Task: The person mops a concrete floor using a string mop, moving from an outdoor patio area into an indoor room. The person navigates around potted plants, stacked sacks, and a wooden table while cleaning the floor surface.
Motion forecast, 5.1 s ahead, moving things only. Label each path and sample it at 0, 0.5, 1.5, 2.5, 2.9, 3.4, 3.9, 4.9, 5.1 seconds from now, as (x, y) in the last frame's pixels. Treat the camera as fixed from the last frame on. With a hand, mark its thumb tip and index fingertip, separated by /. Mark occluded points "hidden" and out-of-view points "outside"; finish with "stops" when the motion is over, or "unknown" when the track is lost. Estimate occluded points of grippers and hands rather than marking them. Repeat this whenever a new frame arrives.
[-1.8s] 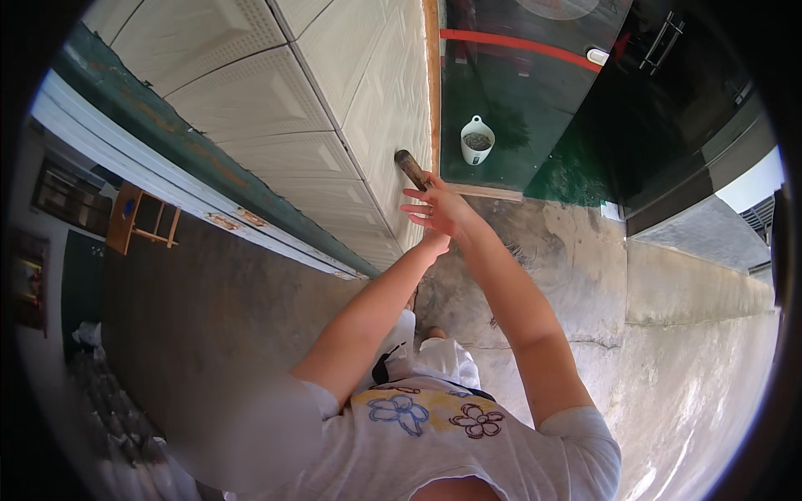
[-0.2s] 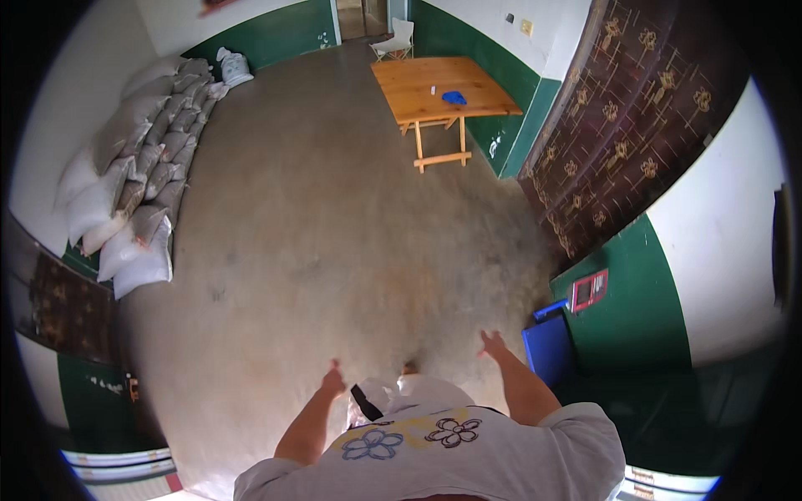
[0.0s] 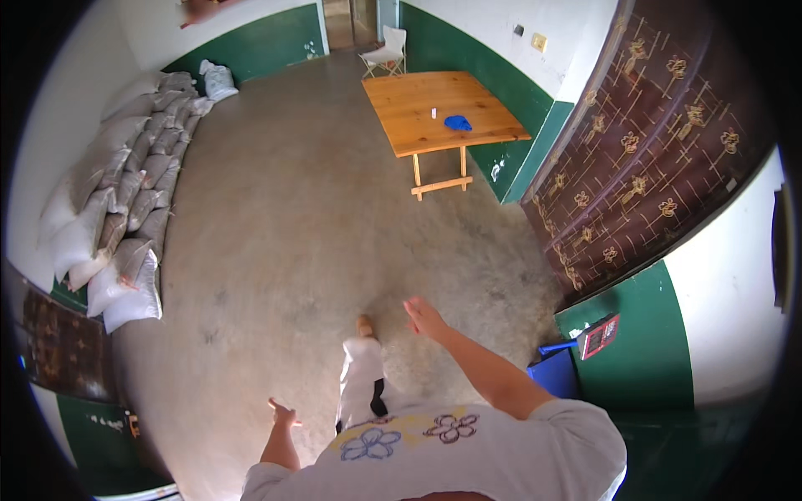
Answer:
blue cloth: (457, 123) (457, 123) (372, 93) (323, 25) (336, 18) (338, 13) outside outside outside
brown mesh door curtain: (350, 24) (350, 24) (350, 24) (350, 24) (350, 24) (350, 24) outside outside outside
left hand: (292, 413)/(274, 398) (345, 190)/(364, 183) (319, 82)/(321, 77) (327, 28)/(326, 31) (338, 24)/(338, 23) (341, 15)/(338, 14) outside outside outside
right hand: (406, 305)/(409, 305) (431, 196)/(421, 183) (378, 97)/(381, 103) (347, 29)/(347, 34) (360, 22)/(360, 20) (350, 4)/(352, 5) outside outside outside

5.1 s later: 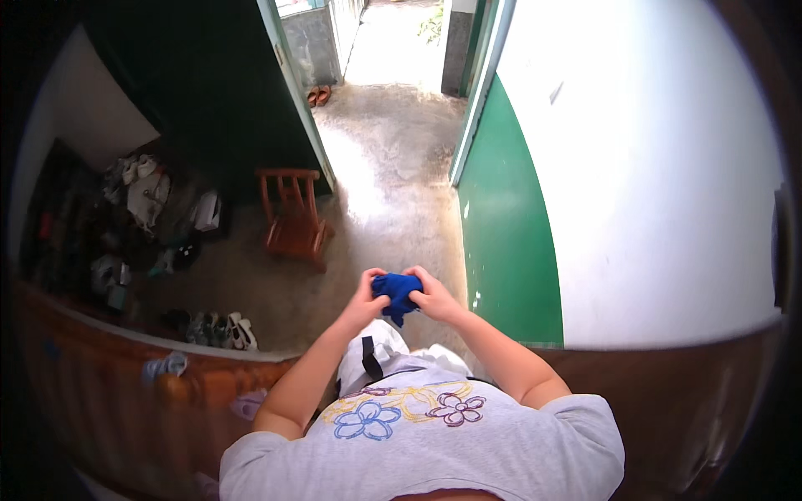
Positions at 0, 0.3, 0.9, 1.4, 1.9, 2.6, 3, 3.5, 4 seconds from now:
blue cloth: (397, 294) (377, 177) (423, 58) (455, 33) (504, 37) (557, 58) (575, 69) (593, 85) (609, 100)
left hand: (386, 301)/(385, 274) (363, 164)/(365, 168) (425, 56)/(418, 55) (445, 31)/(448, 36) (507, 21)/(509, 26) (567, 52)/(567, 58) (591, 69)/(591, 74) (613, 90)/(613, 95) (616, 103)/(616, 115)
right hand: (412, 293)/(404, 275) (388, 166)/(386, 157) (431, 49)/(429, 58) (471, 21)/(469, 26) (523, 50)/(524, 53) (555, 67)/(558, 67) (563, 70)/(566, 71) (585, 84)/(587, 86) (607, 93)/(608, 95)

